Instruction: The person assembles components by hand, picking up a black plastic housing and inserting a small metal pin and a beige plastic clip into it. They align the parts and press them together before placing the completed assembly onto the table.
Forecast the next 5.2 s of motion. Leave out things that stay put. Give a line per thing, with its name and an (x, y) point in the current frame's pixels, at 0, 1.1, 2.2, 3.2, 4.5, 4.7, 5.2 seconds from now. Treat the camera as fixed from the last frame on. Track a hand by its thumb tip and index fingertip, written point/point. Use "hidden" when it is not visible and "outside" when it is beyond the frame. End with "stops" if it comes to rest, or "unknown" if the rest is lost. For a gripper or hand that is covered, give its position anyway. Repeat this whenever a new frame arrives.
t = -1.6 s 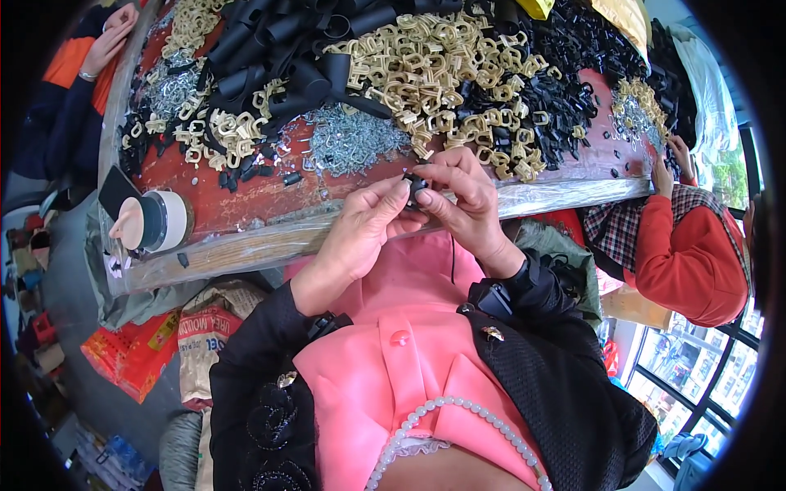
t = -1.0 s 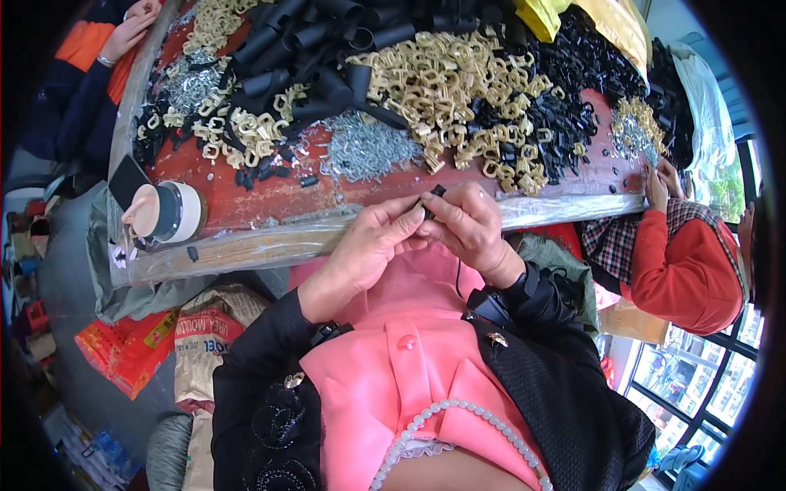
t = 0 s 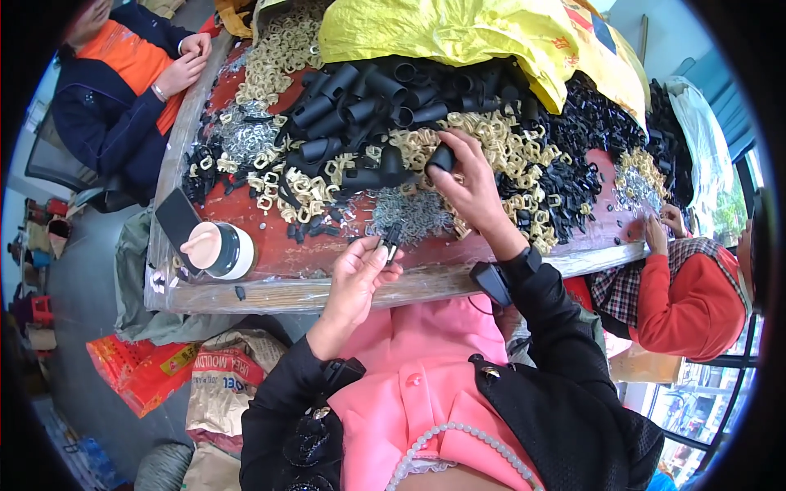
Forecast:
black insert with beige clip: (391, 242) (418, 268) hidden hidden hidden hidden hidden
black tubular housing: (440, 161) (445, 270) (458, 293) (427, 290) (442, 283) (458, 286) (577, 315)
left hand: (380, 249)/(388, 239) (423, 270)/(422, 257) (433, 272)/(437, 252) (423, 232)/(447, 228) (433, 270)/(441, 253) (443, 270)/(447, 255) (435, 263)/(433, 250)
right hand: (435, 168)/(442, 136) (457, 268)/(448, 255) (473, 324)/(425, 280) (427, 302)/(410, 284) (430, 291)/(420, 262) (447, 293)/(440, 267) (573, 314)/(577, 302)

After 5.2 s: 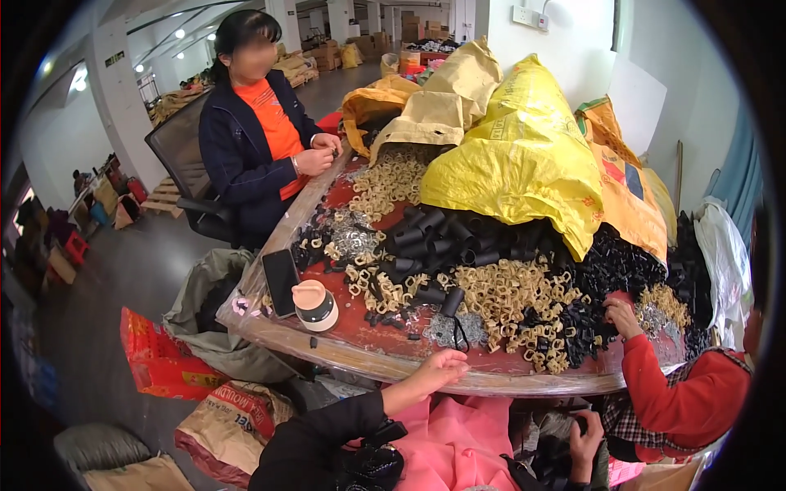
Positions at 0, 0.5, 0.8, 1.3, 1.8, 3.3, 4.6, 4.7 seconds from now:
left hand: (466, 366)/(467, 359) (469, 367)/(468, 357) (460, 370)/(463, 359) (459, 367)/(463, 354) (449, 367)/(452, 353) (459, 360)/(461, 355) (461, 351)/(460, 345) (461, 350)/(460, 344)
right hand: (576, 425)/(581, 416) (571, 473)/(579, 473) (571, 473)/(578, 476) (597, 453)/(603, 450) (509, 359)/(511, 351) (469, 352)/(472, 348) stops

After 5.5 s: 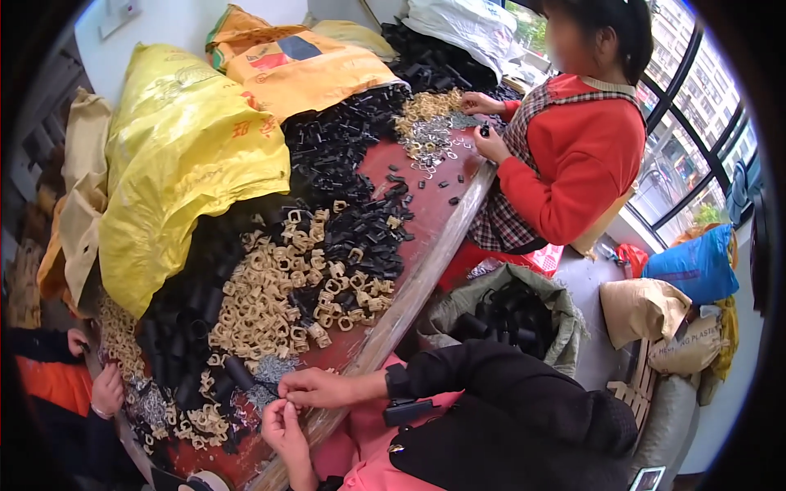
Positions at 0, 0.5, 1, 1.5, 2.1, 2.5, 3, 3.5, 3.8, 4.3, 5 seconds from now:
left hand: (288, 403)/(287, 402) (277, 409)/(278, 407) (288, 403)/(289, 401) (305, 408)/(305, 406) (313, 393)/(312, 393) (312, 390)/(312, 387) (300, 399)/(299, 397) (238, 421)/(229, 418) (237, 421)/(223, 417) (280, 323)/(272, 312) (308, 232)/(295, 225)
right hand: (289, 398)/(288, 396) (287, 399)/(279, 392) (312, 386)/(306, 380) (316, 404)/(312, 397) (324, 389)/(323, 383) (322, 386)/(323, 381) (316, 372)/(316, 366) (328, 346)/(326, 344) (328, 343)/(325, 341) (324, 348)/(321, 344) (324, 359)/(321, 354)

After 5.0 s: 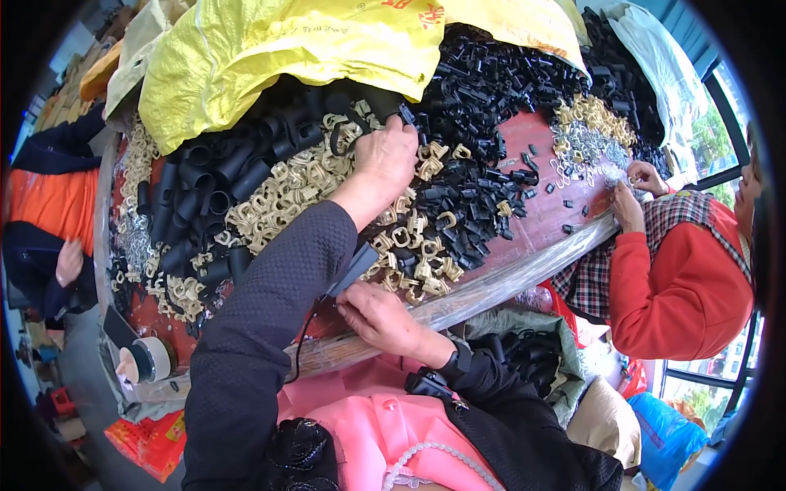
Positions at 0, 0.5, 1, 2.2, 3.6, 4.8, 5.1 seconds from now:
black plastic insert: (407, 117) (386, 165) (291, 307) (309, 334) (287, 319) stops
left hand: (412, 160)/(402, 143) (376, 179)/(376, 166) (275, 307)/(294, 307) (295, 336)/(311, 330) (275, 328)/(288, 324) stops
right hand: (344, 309)/(345, 302) (345, 309)/(345, 303) (327, 326)/(327, 321) (325, 336)/(321, 331) (335, 290)/(332, 285) (342, 298)/(338, 292) (340, 296)/(336, 291)

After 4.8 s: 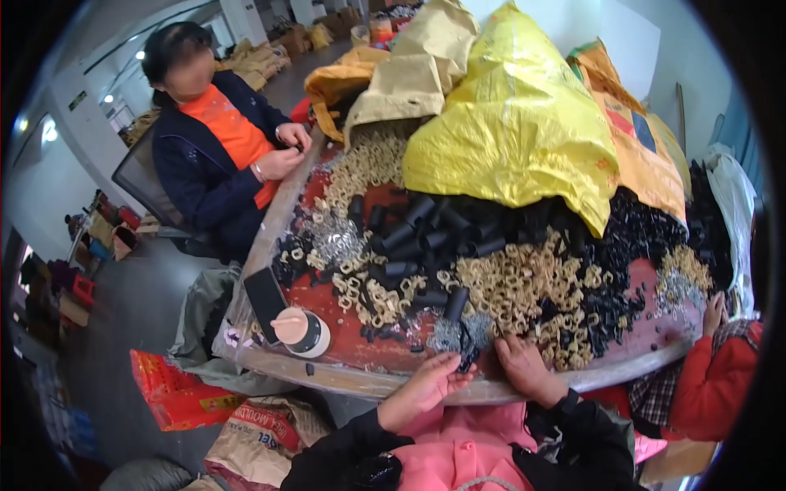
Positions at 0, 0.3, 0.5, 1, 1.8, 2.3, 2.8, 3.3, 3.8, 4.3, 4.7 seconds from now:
black plastic insert: (467, 356) (466, 358) (468, 358) (486, 357) (462, 350) (454, 357) (474, 355) (481, 351) (473, 354) (469, 366) (476, 369)
small metal spring pin: hidden hidden hidden hidden hidden hidden hidden (493, 361) (491, 360) (474, 370) (478, 375)
left hand: (454, 358)/(464, 356) (452, 358)/(463, 357) (455, 358)/(465, 356) (474, 358)/(482, 353) (451, 352)/(459, 348) (444, 361)/(451, 358) (462, 358)/(472, 352) (468, 351)/(479, 345) (460, 357)/(470, 351) (453, 369)/(466, 363) (462, 371)/(475, 365)
right hand: (504, 355)/(504, 349) (506, 352)/(505, 347) (499, 355)/(498, 351) (496, 358)/(493, 355) (492, 370)/(492, 359) (489, 368)/(495, 365) (485, 358)/(488, 360) (500, 356)/(497, 362) (498, 360)/(498, 363) (481, 371)/(485, 371) (485, 381)/(491, 377)

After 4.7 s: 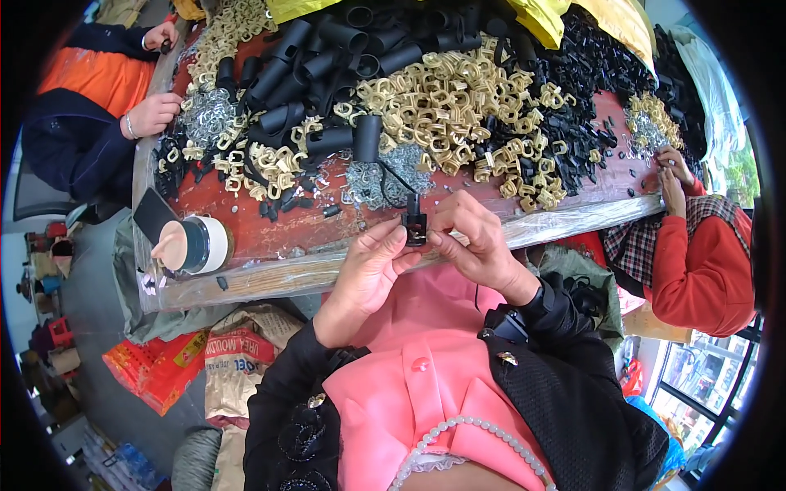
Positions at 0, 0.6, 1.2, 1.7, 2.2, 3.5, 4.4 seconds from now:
black plastic insert: (415, 223) (429, 221) (416, 229) (418, 227) (404, 216) (302, 235) (408, 223)
small metal spring pin: (419, 233) (418, 237) (416, 240) (419, 236) (405, 224) hidden hidden
beige plastic clip: hidden hidden hidden hidden (435, 183) (305, 243) (402, 227)
left hand: (397, 231)/(413, 218) (409, 226)/(423, 219) (399, 236)/(415, 228) (405, 236)/(417, 225) (391, 224)/(399, 213) (299, 248)/(302, 234) (395, 232)/(410, 221)
right hand: (431, 240)/(439, 233) (446, 250)/(447, 242) (429, 239)/(433, 232) (433, 223)/(438, 214) (442, 180)/(446, 179) (342, 213)/(338, 204) (407, 245)/(414, 224)

